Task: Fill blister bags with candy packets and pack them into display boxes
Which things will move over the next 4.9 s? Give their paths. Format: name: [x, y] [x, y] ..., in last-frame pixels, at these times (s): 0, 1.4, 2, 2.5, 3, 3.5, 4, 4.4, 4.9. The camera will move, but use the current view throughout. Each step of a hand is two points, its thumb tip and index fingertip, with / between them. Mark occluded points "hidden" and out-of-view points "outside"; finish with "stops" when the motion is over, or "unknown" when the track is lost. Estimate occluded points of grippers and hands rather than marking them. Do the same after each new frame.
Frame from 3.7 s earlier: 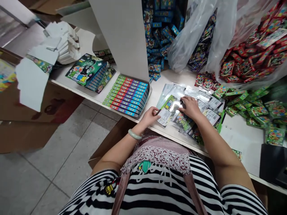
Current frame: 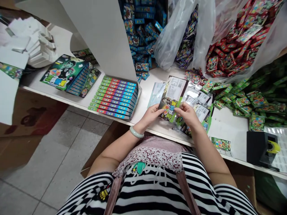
green and black printed carton sleeve: [172, 99] [174, 127] [174, 129] [173, 130] [173, 130] [176, 131] [174, 128] [176, 128] [179, 129]
left hand: [166, 110]/[166, 109] [169, 113]/[170, 109] [173, 111]/[173, 109] [175, 110]/[171, 111] [173, 117]/[172, 116] [175, 117]/[175, 109] [173, 113]/[169, 111] [175, 112]/[172, 110] [179, 113]/[176, 113]
right hand: [175, 108]/[179, 108] [185, 118]/[184, 110] [187, 115]/[188, 113] [181, 111]/[185, 113] [184, 117]/[184, 117] [188, 119]/[187, 120] [220, 117]/[217, 115] [221, 122]/[222, 122] [196, 114]/[197, 116]

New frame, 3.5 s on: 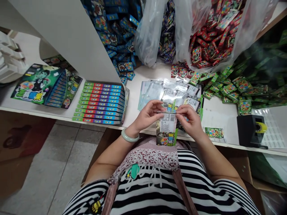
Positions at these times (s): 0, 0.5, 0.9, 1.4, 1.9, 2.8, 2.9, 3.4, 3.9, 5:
green and black printed carton sleeve: [167, 128] [166, 126] [169, 125] [171, 126] [166, 128] [168, 126] [168, 124] [158, 102] hidden [158, 106]
small green candy packet: hidden hidden hidden hidden hidden hidden hidden [241, 84] [225, 86] [188, 104]
left hand: [164, 115]/[164, 107] [163, 110]/[159, 109] [165, 109]/[161, 108] [169, 110]/[166, 110] [166, 109]/[164, 109] [170, 112]/[168, 107] [164, 107]/[163, 104] [147, 100]/[142, 97] unknown
right hand: [178, 114]/[177, 116] [210, 107]/[208, 105] [213, 111]/[213, 112] [184, 109]/[186, 110] [168, 106]/[170, 108] [169, 107]/[167, 108] [180, 100]/[178, 100] [241, 87]/[245, 85] [224, 91]/[225, 89] [187, 113]/[188, 99]

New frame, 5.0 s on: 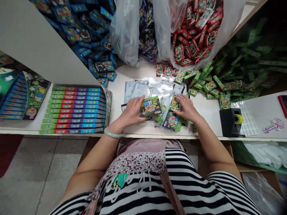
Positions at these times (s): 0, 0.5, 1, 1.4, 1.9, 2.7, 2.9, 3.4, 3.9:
green and black printed carton sleeve: [144, 108] [145, 111] [145, 112] [148, 113] [146, 113] [139, 110] [135, 109] [136, 108] [140, 109]
small green candy packet: [175, 103] [169, 100] [167, 110] [166, 111] hidden hidden hidden hidden hidden
small red candy packet: hidden hidden hidden hidden hidden [179, 54] [177, 53] [172, 87] [166, 96]
left hand: [147, 118]/[145, 96] [148, 120]/[147, 96] [149, 121]/[147, 98] [150, 123]/[150, 100] [151, 122]/[149, 102] [144, 120]/[139, 98] [141, 118]/[135, 96] [142, 118]/[136, 97] [146, 120]/[141, 99]
right hand: [174, 113]/[174, 98] [170, 109]/[167, 94] [168, 116]/[161, 103] [165, 120]/[161, 99] [161, 115]/[159, 109] [177, 56]/[182, 51] [177, 55]/[179, 55] [171, 92]/[170, 90] [170, 104]/[165, 88]

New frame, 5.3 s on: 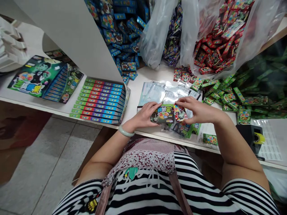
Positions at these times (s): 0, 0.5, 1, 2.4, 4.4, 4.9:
green and black printed carton sleeve: [157, 114] [158, 112] [156, 110] [150, 107] [149, 106] [151, 108]
bunch of purple candy packets: hidden hidden [171, 44] hidden [164, 68] [164, 68]
left hand: [160, 126]/[162, 104] [161, 124]/[163, 102] [160, 120]/[158, 99] [152, 119]/[149, 96] [152, 116]/[149, 96] [155, 117]/[151, 96]
right hand: [183, 120]/[172, 105] [176, 118]/[170, 100] [175, 104]/[170, 97] unknown

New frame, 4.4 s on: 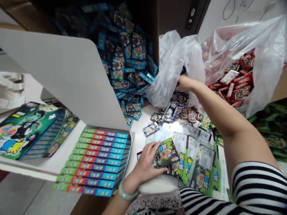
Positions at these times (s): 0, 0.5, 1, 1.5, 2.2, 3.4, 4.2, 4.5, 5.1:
green and black printed carton sleeve: [161, 155] [164, 158] [161, 156] [162, 156] [162, 156] [162, 155] [164, 165] [163, 166] [168, 169]
small purple candy packet: hidden hidden hidden hidden hidden [187, 111] [200, 155] [196, 155] [205, 177]
bunch of blue candy packets: [132, 49] [132, 49] [130, 57] [144, 116] [147, 122] stops
left hand: [164, 169]/[160, 142] [169, 172]/[162, 142] [167, 175]/[160, 143] [167, 173]/[161, 143] [167, 173]/[163, 144] [166, 169]/[163, 144] [171, 181]/[165, 152] [170, 182]/[163, 152] [173, 186]/[172, 156]
right hand: [175, 93]/[169, 86] [145, 79]/[141, 71] [122, 61]/[130, 51] [140, 121]/[137, 113] [141, 110]/[139, 103] [188, 108]/[188, 110] [207, 159]/[201, 157] [208, 159]/[199, 157] [208, 190]/[202, 167]

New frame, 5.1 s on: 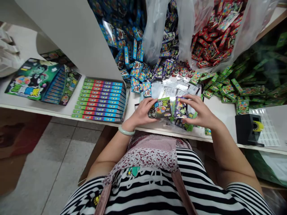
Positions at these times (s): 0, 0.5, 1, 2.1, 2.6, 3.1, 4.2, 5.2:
green and black printed carton sleeve: [155, 109] [156, 110] [154, 112] [147, 106] [151, 108] [152, 110] [155, 109] [163, 124]
small blue candy packet: [147, 90] [147, 90] [147, 90] [179, 98] [182, 99] [179, 102] [172, 105] [166, 109]
left hand: [159, 120]/[158, 99] [159, 123]/[161, 101] [159, 124]/[157, 102] [154, 119]/[147, 96] [157, 119]/[152, 97] [157, 121]/[154, 100] [160, 121]/[156, 99] [159, 112]/[159, 107]
right hand: [183, 117]/[179, 100] [178, 117]/[169, 104] [171, 104]/[166, 99] [180, 105]/[179, 95] [181, 109]/[180, 93] [177, 112]/[177, 94] [169, 117]/[167, 98] [173, 112]/[173, 110]

